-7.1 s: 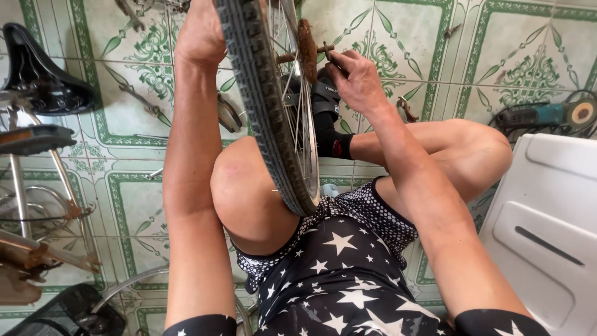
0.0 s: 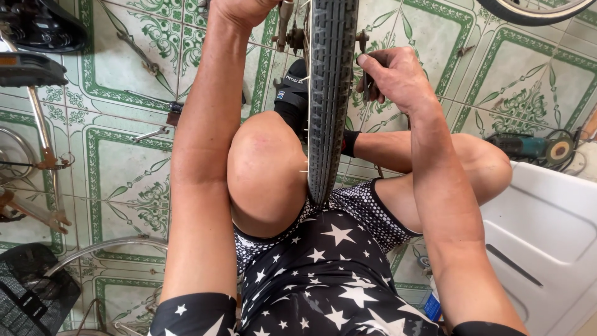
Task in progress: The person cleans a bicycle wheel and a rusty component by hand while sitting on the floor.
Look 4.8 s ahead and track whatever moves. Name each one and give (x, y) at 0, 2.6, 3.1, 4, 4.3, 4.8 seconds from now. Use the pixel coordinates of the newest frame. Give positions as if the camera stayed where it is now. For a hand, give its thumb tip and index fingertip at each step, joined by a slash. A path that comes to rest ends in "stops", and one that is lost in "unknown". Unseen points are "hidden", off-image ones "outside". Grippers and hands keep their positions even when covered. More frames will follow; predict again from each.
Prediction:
small dark wrench: (365, 67) (359, 66) (358, 57) stops
right hand: (361, 57)/(357, 63) (356, 60)/(353, 61) (352, 59)/(348, 54) (350, 68)/(347, 60) (353, 67)/(350, 61) (353, 63)/(353, 58)

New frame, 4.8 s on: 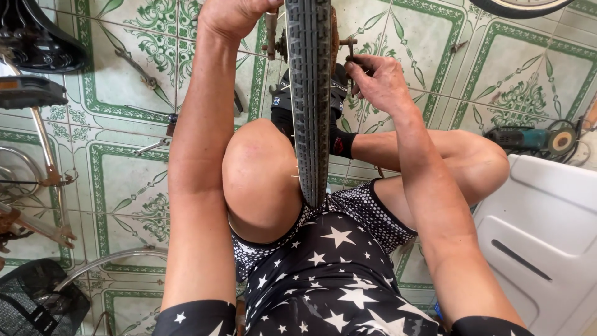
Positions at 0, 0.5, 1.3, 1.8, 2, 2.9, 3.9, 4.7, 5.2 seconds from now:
bicycle wheel with rusty sprocket: hidden hidden (275, 19) (281, 19) (279, 25) (304, 68) (310, 72) hidden hidden
small dark wrench: (353, 63) (354, 59) (343, 55) (347, 56) (347, 55) (359, 67) (361, 72) stops
metal locking pliers: hidden hidden outside (275, 2) (274, 7) hidden (278, 33) hidden hidden
right hand: (349, 65)/(349, 60) (349, 61)/(348, 52) (338, 61)/(335, 47) (339, 56)/(335, 45) (339, 57)/(335, 47) (357, 68)/(355, 65) (360, 63)/(353, 69) stops

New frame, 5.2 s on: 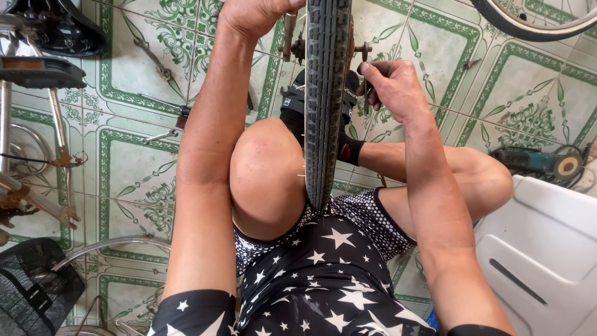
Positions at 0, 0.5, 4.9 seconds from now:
right hand: (364, 64)/(358, 74) (358, 67)/(351, 64) (362, 69)/(356, 75)

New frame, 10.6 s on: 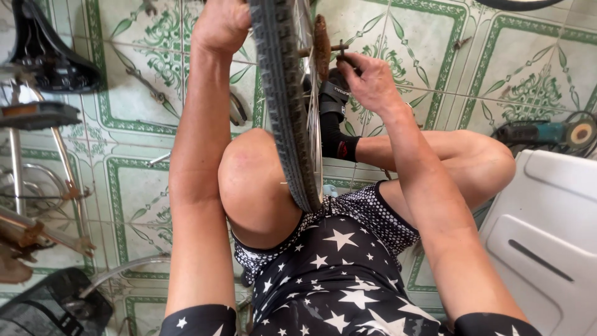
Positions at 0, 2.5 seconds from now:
bicycle wheel with rusty sprocket: (287, 79) (303, 78)
left hand: (275, 9)/outside (282, 23)/(279, 8)

